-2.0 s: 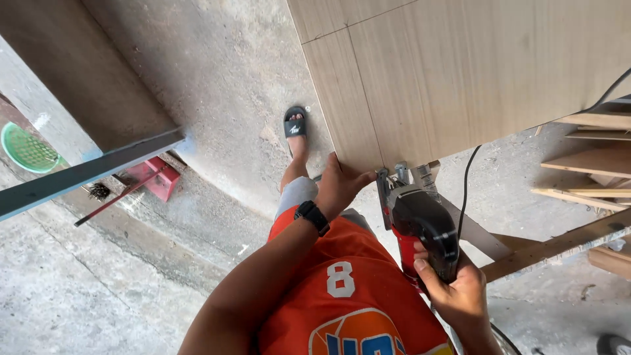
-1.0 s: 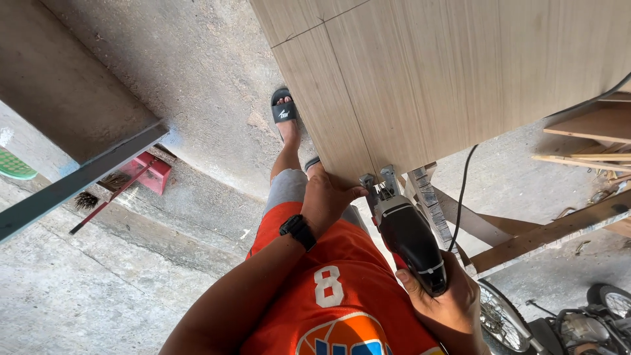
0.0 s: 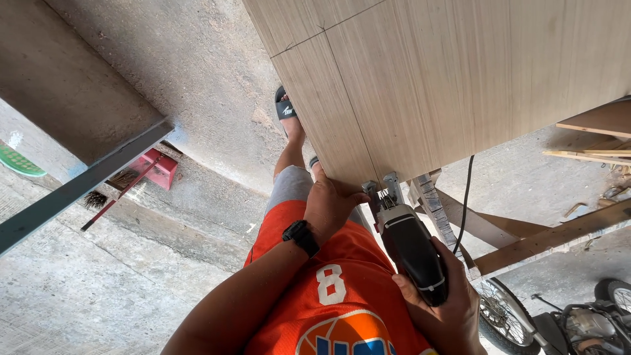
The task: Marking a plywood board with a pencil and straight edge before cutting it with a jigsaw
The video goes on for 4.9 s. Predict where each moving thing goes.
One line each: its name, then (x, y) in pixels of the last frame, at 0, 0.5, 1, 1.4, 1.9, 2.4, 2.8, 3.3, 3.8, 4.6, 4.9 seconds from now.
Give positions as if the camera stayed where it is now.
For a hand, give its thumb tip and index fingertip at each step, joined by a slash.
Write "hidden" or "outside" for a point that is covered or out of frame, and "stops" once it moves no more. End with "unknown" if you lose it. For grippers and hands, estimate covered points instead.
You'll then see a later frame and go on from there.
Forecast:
left hand: (367, 200)/(329, 169) (369, 198)/(333, 169) (370, 197)/(338, 175) stops
right hand: (396, 282)/(436, 244) (401, 274)/(436, 245) (405, 269)/(442, 242) (407, 268)/(440, 238) (411, 263)/(445, 236) (409, 261)/(443, 235) (408, 262)/(441, 234) (408, 260)/(440, 233) (406, 260)/(440, 231) stops

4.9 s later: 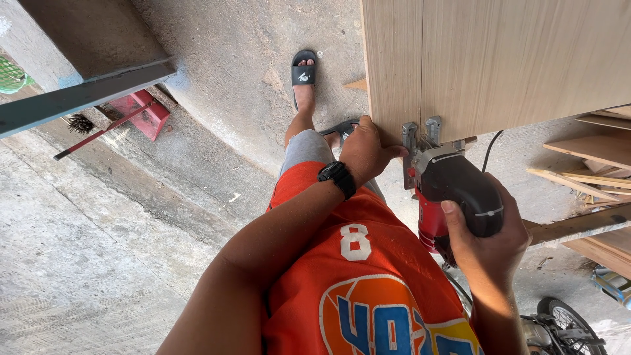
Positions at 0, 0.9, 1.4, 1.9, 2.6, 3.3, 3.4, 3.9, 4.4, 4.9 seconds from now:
red and black jigsaw: (449, 182) (449, 178) (449, 175) (449, 171) (450, 168) (449, 163) (449, 163) (450, 160) (449, 158) (448, 155)
right hand: (448, 204)/(486, 178) (449, 200)/(488, 174) (448, 199)/(488, 171) (447, 195)/(489, 166) (449, 192)/(490, 164) (448, 187)/(489, 159) (449, 186)/(489, 158) (448, 184)/(491, 155) (448, 180)/(491, 151) (450, 177)/(493, 149)

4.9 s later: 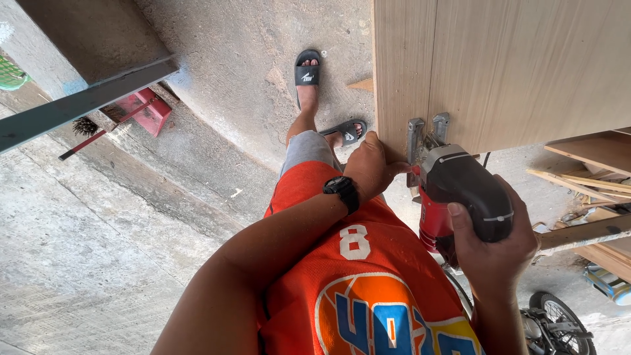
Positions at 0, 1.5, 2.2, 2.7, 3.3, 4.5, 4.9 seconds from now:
red and black jigsaw: (454, 183) (457, 174) (456, 171) (456, 169) (456, 165) (457, 158) (457, 157)
right hand: (454, 205)/(497, 180) (457, 196)/(501, 170) (459, 192)/(502, 166) (460, 189)/(503, 163) (461, 186)/(505, 160) (464, 179)/(507, 152) (465, 176)/(509, 150)

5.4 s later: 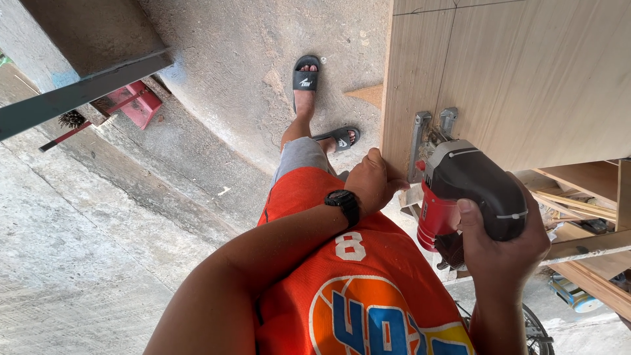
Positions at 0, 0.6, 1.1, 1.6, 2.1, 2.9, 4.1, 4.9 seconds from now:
red and black jigsaw: (458, 180) (461, 178) (463, 174) (464, 171) (465, 168) (466, 164) (469, 159) (479, 166)
left hand: (409, 186)/(380, 166) (409, 186)/(381, 166) (409, 186)/(382, 166) (410, 186)/(382, 165) (409, 186)/(381, 166) (409, 186)/(382, 165) (407, 159)/(389, 157) (405, 96)/(382, 114)
right hand: (465, 200)/(509, 178) (469, 197)/(509, 175) (471, 193)/(509, 171) (473, 190)/(510, 168) (474, 186)/(512, 164) (476, 182)/(515, 160) (474, 183)/(523, 156) (468, 194)/(520, 167)

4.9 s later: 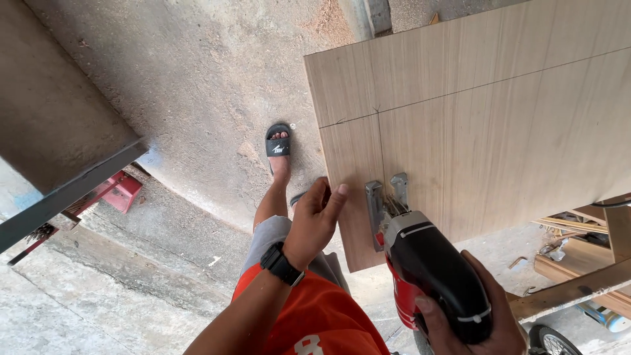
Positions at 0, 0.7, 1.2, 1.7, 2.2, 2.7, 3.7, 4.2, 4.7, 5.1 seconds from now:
red and black jigsaw: (424, 261) (411, 260) (407, 262) (407, 258) (408, 255) (407, 252) (406, 244) (406, 240) stops
left hand: (344, 188)/(326, 206) (355, 179)/(342, 187) (357, 179)/(345, 186) stops
right hand: (417, 296)/(465, 258) (423, 282)/(461, 253) (423, 282)/(453, 254) (424, 278)/(455, 250) (424, 274)/(452, 249) (424, 269)/(453, 245) (424, 262)/(450, 240) (426, 258)/(450, 237) (424, 256)/(450, 234) (425, 253)/(443, 237)

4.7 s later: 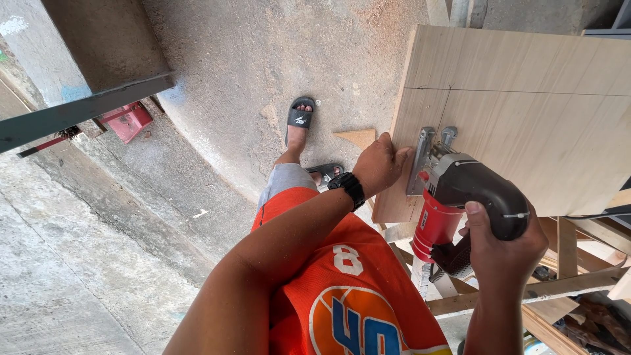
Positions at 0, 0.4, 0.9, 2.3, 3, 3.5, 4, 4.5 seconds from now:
red and black jigsaw: (457, 189) (459, 188) (460, 185) (464, 176) (466, 171) (467, 166) (470, 162) (471, 157)
right hand: (473, 203)/(496, 191) (476, 200)/(492, 191) (478, 196)/(490, 189) (482, 187)/(493, 179) (484, 181)/(498, 171) (486, 176)/(497, 166) (488, 172)/(500, 163) (489, 168)/(501, 159)

